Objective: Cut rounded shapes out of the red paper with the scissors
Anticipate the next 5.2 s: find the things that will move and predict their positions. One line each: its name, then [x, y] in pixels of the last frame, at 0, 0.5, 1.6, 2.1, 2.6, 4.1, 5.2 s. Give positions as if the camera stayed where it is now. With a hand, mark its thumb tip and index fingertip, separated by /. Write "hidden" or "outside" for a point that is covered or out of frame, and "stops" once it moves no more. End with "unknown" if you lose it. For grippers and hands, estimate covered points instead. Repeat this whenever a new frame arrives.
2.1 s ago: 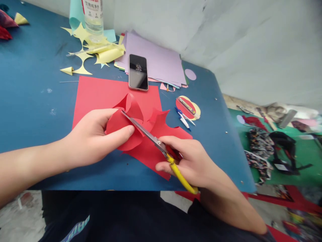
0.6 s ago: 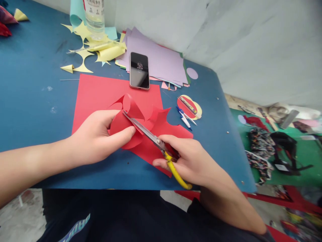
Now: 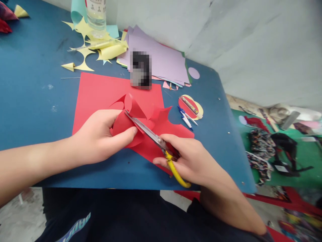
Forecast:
scissors with yellow and red handles: [161, 143] [161, 143] [160, 143] [161, 142] [161, 142] [160, 143] [170, 139]
red paper circle: [127, 128] [128, 128] hidden hidden [128, 126] [130, 132] [124, 108]
right hand: [150, 159]/[160, 151] [150, 157]/[160, 150] [150, 156]/[161, 152] [151, 154]/[161, 149] [150, 155]/[159, 148] [157, 156]/[160, 151] [168, 161]/[160, 144]

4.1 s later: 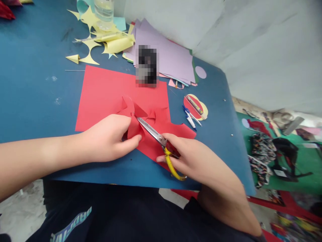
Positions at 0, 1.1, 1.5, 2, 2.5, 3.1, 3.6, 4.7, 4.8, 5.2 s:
scissors with yellow and red handles: [163, 141] [175, 138] [176, 139] [178, 141] stops
red paper circle: [134, 129] [131, 104] [129, 101] [129, 100] [128, 100] [128, 101] [133, 107] [134, 110] stops
left hand: [138, 135]/[125, 140] [143, 108]/[134, 119] [141, 105]/[134, 118] [140, 102]/[141, 108] [140, 103]/[142, 106] [140, 104]/[141, 107] [146, 111]/[144, 113] [146, 114]/[143, 118] [145, 115]/[143, 118] [146, 117]/[142, 122]
right hand: [159, 155]/[163, 150] [173, 160]/[164, 143] [176, 164]/[164, 143] [183, 169]/[165, 145] [183, 173]/[165, 147] [185, 170]/[164, 147] stops

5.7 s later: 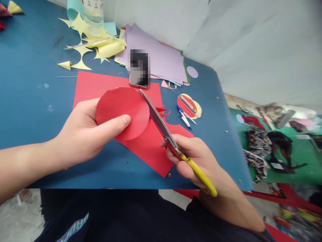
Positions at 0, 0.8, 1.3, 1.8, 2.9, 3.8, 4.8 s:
left hand: [131, 119]/[134, 117] [132, 115]/[129, 121] [133, 118]/[130, 123] [134, 119]/[131, 124] [138, 116]/[135, 115] [135, 116]/[138, 117] [133, 114]/[133, 115]
right hand: [177, 173]/[162, 151] [179, 171]/[159, 150] [181, 172]/[159, 150] [179, 172]/[160, 151] [178, 168]/[158, 147] [179, 168]/[159, 149] [167, 157]/[161, 142]

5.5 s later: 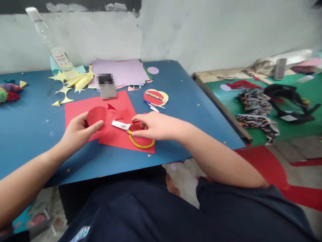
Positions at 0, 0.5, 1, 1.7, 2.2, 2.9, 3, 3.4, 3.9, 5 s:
scissors with yellow and red handles: [128, 127] [128, 128] [128, 128] [128, 128] [129, 127] [142, 106] [142, 105] [151, 92] [147, 100] [141, 110]
red paper sheet with cut-out holes: [121, 134] [121, 134] [121, 134] [121, 134] [121, 134] [129, 132] [129, 133] [123, 129] [117, 127] [119, 136]
red paper circle: [99, 118] hidden hidden hidden [151, 97] stops
small crayon-like stick: [154, 95] [152, 93] [154, 84] [153, 91] [153, 97] stops
right hand: [133, 131]/[133, 124] [156, 97]/[154, 95] [159, 90]/[156, 88] [145, 104]/[146, 104] [142, 137]/[137, 126] [136, 116]/[142, 106] [136, 116]/[142, 105] [138, 108]/[145, 92] [137, 111]/[143, 103] [137, 125]/[136, 113]

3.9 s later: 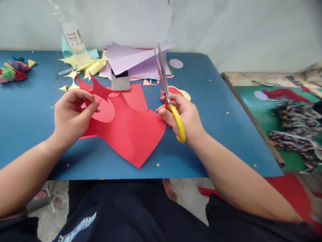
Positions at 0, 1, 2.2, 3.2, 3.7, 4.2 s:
scissors with yellow and red handles: [167, 98] [159, 110] [158, 119] [156, 118] [161, 112] [171, 106]
red paper sheet with cut-out holes: [126, 126] [127, 137] [124, 128] [110, 147] [117, 119] [124, 93]
left hand: [100, 103]/[93, 102] [118, 116]/[113, 118] [100, 136]/[118, 117] [106, 137]/[109, 124] unknown
right hand: [154, 110]/[161, 101] [153, 131]/[151, 112] [141, 129]/[152, 116] [146, 128]/[151, 116] [145, 133]/[153, 112] [148, 121]/[165, 103]

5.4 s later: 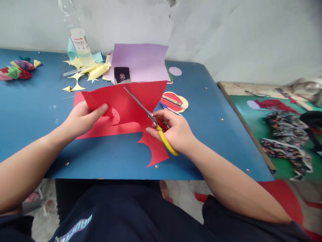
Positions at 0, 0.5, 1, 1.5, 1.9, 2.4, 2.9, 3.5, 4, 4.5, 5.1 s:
scissors with yellow and red handles: [154, 121] [153, 121] [153, 122] [154, 122] [152, 122] [151, 123] [149, 124] [150, 125] stops
red paper sheet with cut-out holes: hidden [122, 105] [114, 108] [116, 117] [117, 117] [107, 95] [102, 93] [94, 91] [90, 114] [86, 115] [97, 114]
right hand: [141, 132]/[151, 120] [141, 132]/[150, 121] [142, 132]/[150, 122] [144, 131]/[149, 121] [146, 131]/[147, 122] [145, 132]/[146, 122] [144, 134]/[146, 123] [144, 135]/[146, 124] [145, 135]/[145, 125] [144, 137]/[145, 126] [144, 137]/[145, 128]

